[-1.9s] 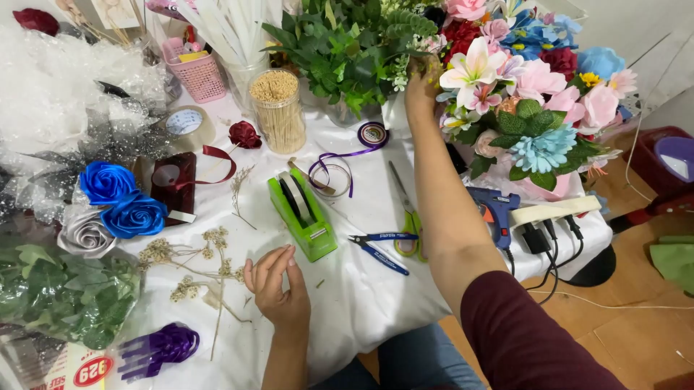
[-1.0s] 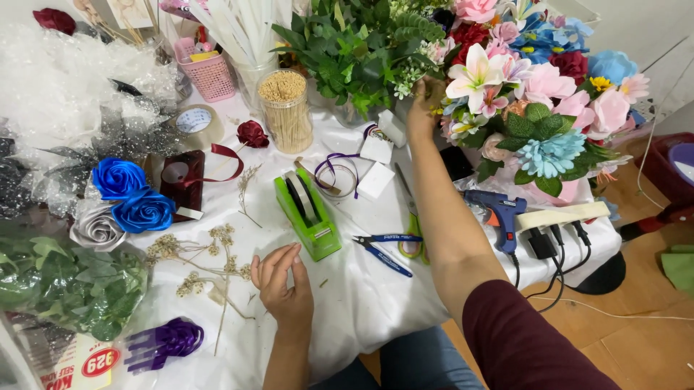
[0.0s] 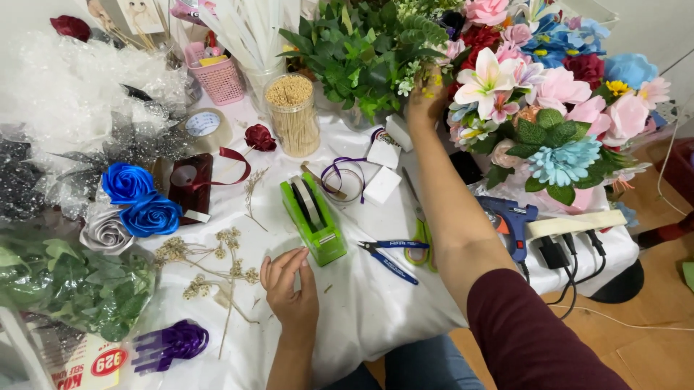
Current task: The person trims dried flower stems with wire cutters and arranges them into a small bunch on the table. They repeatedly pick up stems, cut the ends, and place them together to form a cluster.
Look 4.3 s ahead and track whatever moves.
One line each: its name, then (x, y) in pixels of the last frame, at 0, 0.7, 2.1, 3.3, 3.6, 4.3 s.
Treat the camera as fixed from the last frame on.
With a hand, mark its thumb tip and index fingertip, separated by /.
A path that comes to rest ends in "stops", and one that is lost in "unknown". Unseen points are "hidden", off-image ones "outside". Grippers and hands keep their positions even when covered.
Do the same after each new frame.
long dried flower stem: (231, 252) (231, 252) (231, 252) (364, 259) (353, 254) (361, 249)
left hand: (302, 261)/(307, 252) (299, 259)/(303, 248) (215, 329)/(217, 330) (335, 335)/(332, 324) (268, 334)/(266, 325) (189, 298)/(182, 294)
right hand: (437, 76)/(434, 68) (410, 99)/(420, 81) (384, 281)/(372, 279) (335, 312)/(332, 310) (337, 295)/(335, 300) (346, 286)/(345, 293)

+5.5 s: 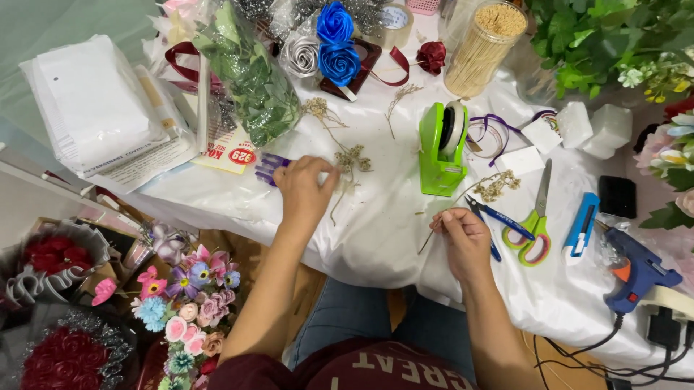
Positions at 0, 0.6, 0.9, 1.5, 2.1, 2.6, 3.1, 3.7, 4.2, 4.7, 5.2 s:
blue-handled wire cutters: (494, 221) (494, 221) (494, 221) (494, 221) (490, 224) (506, 229) (443, 232) stops
long dried flower stem: (468, 197) (463, 197) (411, 189) (400, 174) stops
dried flower stem with tape: (343, 182) (353, 172) (354, 174) (395, 205) (417, 218) (413, 216) (415, 220) (417, 224) stops
left hand: (338, 170)/(332, 171) (344, 172)/(346, 170) (348, 176)/(348, 169) (396, 217)/(394, 206) (415, 228)/(421, 208) (414, 221)/(417, 194) (413, 226)/(420, 197) (415, 230)/(424, 204) (415, 232)/(416, 202) (416, 236)/(425, 204) (415, 237)/(424, 201)
right hand: (446, 213)/(441, 217) (440, 214)/(436, 217) (409, 206)/(408, 205) (397, 205)/(395, 199) (485, 244)/(508, 217) (522, 240)/(498, 209) (440, 245)/(429, 220) stops

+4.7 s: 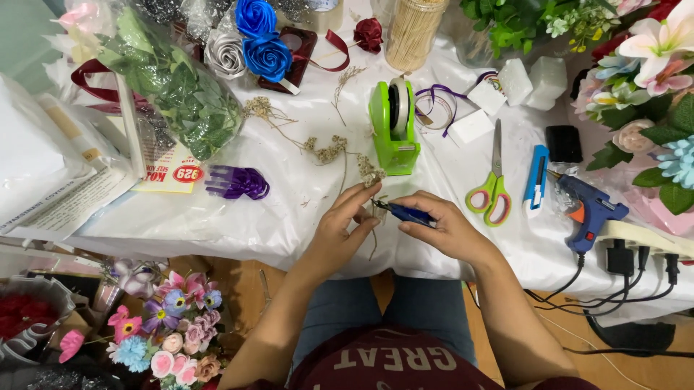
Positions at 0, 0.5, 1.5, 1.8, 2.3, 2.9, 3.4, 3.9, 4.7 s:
blue-handled wire cutters: (403, 212) (402, 211) (427, 198) (436, 201) (437, 191) (436, 192) (437, 190) (440, 192) (442, 192)
dried flower stem with tape: (375, 208) (375, 209) (354, 200) (346, 197) (246, 165) hidden hidden hidden hidden
branched dried flower stem: (304, 144) (304, 144) (304, 144) (304, 144) (304, 144) (304, 144) (308, 109) (312, 89) (311, 100)
left hand: (376, 219)/(379, 185) (375, 219)/(377, 182) (354, 205)/(347, 164) (346, 203)/(349, 176) (241, 172)/(232, 153) (279, 135)/(286, 136) (291, 117)/(299, 115) (288, 122)/(294, 111) (288, 131)/(292, 123)
right hand: (397, 225)/(387, 205) (397, 223)/(386, 203) (418, 212)/(418, 187) (425, 215)/(431, 189) (428, 203)/(446, 179) (428, 203)/(445, 179) (430, 204)/(447, 179) stops

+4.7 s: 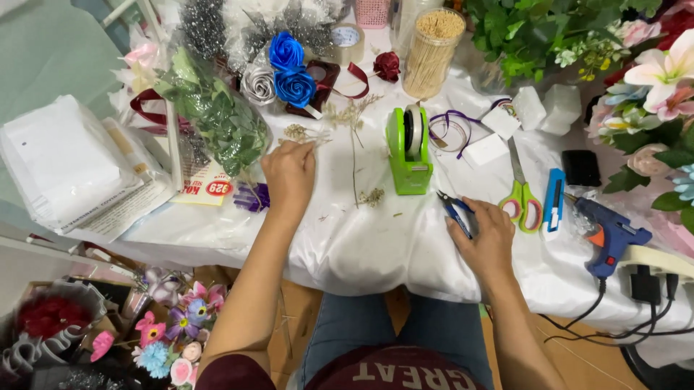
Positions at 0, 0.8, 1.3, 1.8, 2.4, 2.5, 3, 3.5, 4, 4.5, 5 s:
blue-handled wire cutters: (454, 211) (456, 211) (427, 214) (410, 211) (406, 216) (406, 217) (406, 218) (403, 218) (434, 211) (434, 219) (435, 218)
long dried flower stem: (354, 149) (354, 149) (354, 149) (354, 149) (354, 149) (354, 149) (354, 149) (354, 149) (354, 149) (354, 149) (321, 157)
branched dried flower stem: (331, 125) (330, 123) (356, 179) (379, 187) (378, 191) (377, 192) (376, 193) (376, 195) (320, 180) (376, 174) (374, 180)
left hand: (309, 152)/(313, 145) (309, 152)/(314, 142) (354, 194)/(355, 184) (370, 210)/(370, 201) (374, 212)/(374, 202) (374, 211)/(374, 202) (376, 213)/(375, 202) (377, 213)/(376, 205) (331, 195)/(325, 184) (377, 173)/(372, 166) (323, 156)/(318, 144)
right hand: (448, 222)/(463, 201) (450, 222)/(465, 199) (425, 227)/(426, 202) (406, 224)/(406, 198) (402, 227)/(399, 203) (403, 226)/(400, 205) (402, 226)/(399, 205) (400, 228)/(398, 206) (432, 224)/(437, 202) stops

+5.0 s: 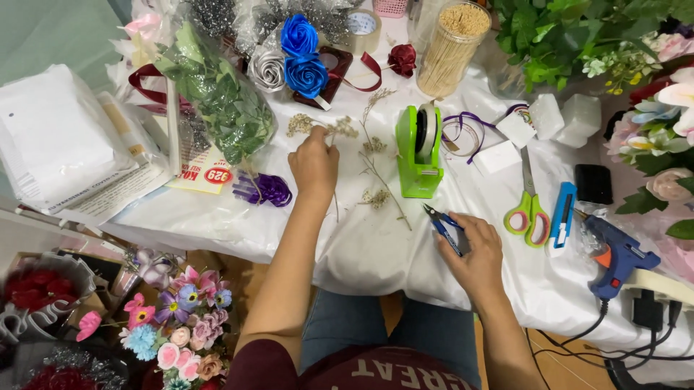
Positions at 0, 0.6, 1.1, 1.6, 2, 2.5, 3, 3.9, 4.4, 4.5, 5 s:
long dried flower stem: (334, 157) (362, 178) (361, 199) stops
dried flower stem with tape: hidden hidden hidden (332, 167) (303, 164) (299, 168) hidden hidden (296, 161) stops
short dried flower sprig: (300, 124) (300, 124) (300, 124) (300, 124) (300, 124) (300, 124) (300, 124) (343, 128) (377, 185) (380, 186) (382, 189)
left hand: (331, 150)/(326, 138) (365, 164)/(366, 159) (329, 148)/(320, 142) (331, 169)/(333, 163) (298, 174)/(303, 168) (291, 180)/(295, 175) (310, 143)/(309, 139) (342, 125)/(342, 117) (372, 164)/(371, 157) (373, 168)/(372, 160) (371, 173)/(366, 160)

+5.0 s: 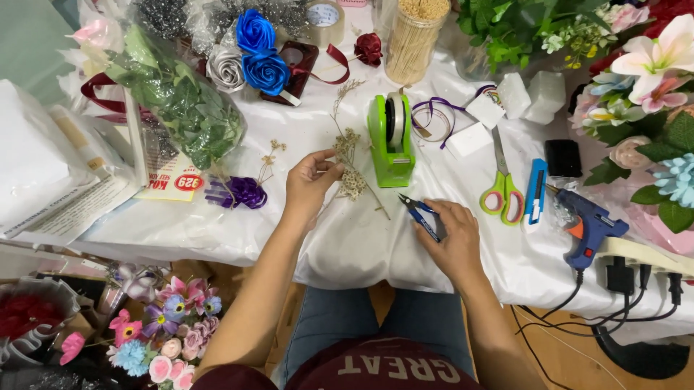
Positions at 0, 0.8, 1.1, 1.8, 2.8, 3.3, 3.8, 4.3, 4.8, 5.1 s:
short dried flower sprig: (350, 182) (331, 162) (324, 152) (328, 163) (319, 174) stops
left hand: (341, 167)/(336, 154) (331, 174)/(325, 173) (322, 158)/(316, 162) (331, 188)/(321, 170) (316, 188)/(282, 163) (321, 194)/(310, 179) (326, 199)/(318, 174) (324, 217)/(317, 191) (335, 216)/(328, 193) (326, 210)/(315, 190)
right hand: (414, 225)/(423, 201) (412, 228)/(425, 202) (414, 228)/(422, 202) (411, 226)/(423, 201) (418, 227)/(428, 200) (417, 227)/(427, 202) (415, 227)/(424, 202) (414, 224)/(426, 201) (402, 210)/(406, 197) (362, 211)/(355, 191)

